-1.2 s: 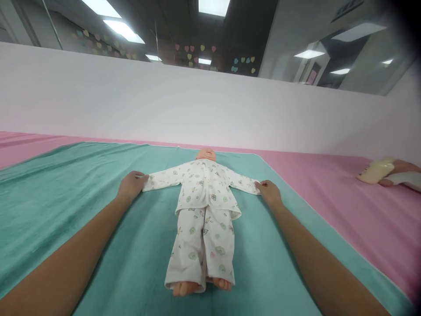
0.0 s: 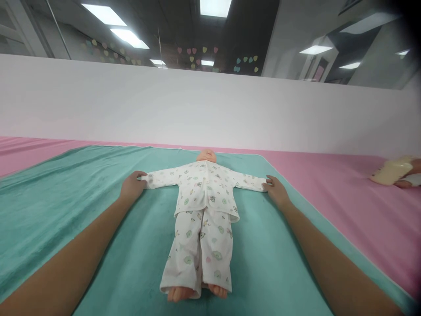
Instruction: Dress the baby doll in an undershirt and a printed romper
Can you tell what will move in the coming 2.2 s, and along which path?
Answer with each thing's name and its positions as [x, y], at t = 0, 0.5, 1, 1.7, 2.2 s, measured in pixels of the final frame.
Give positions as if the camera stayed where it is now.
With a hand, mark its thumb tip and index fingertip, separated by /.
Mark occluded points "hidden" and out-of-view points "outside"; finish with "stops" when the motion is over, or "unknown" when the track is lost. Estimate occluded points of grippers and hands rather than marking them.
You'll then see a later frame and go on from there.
left hand: [146, 182]/[147, 176] [180, 181]/[184, 175] [210, 166]/[210, 160] [207, 169]/[209, 167] [206, 171]/[209, 165]
right hand: [265, 184]/[268, 175] [224, 193]/[221, 179] [211, 205]/[203, 191] [210, 205]/[202, 193] [216, 204]/[208, 194]

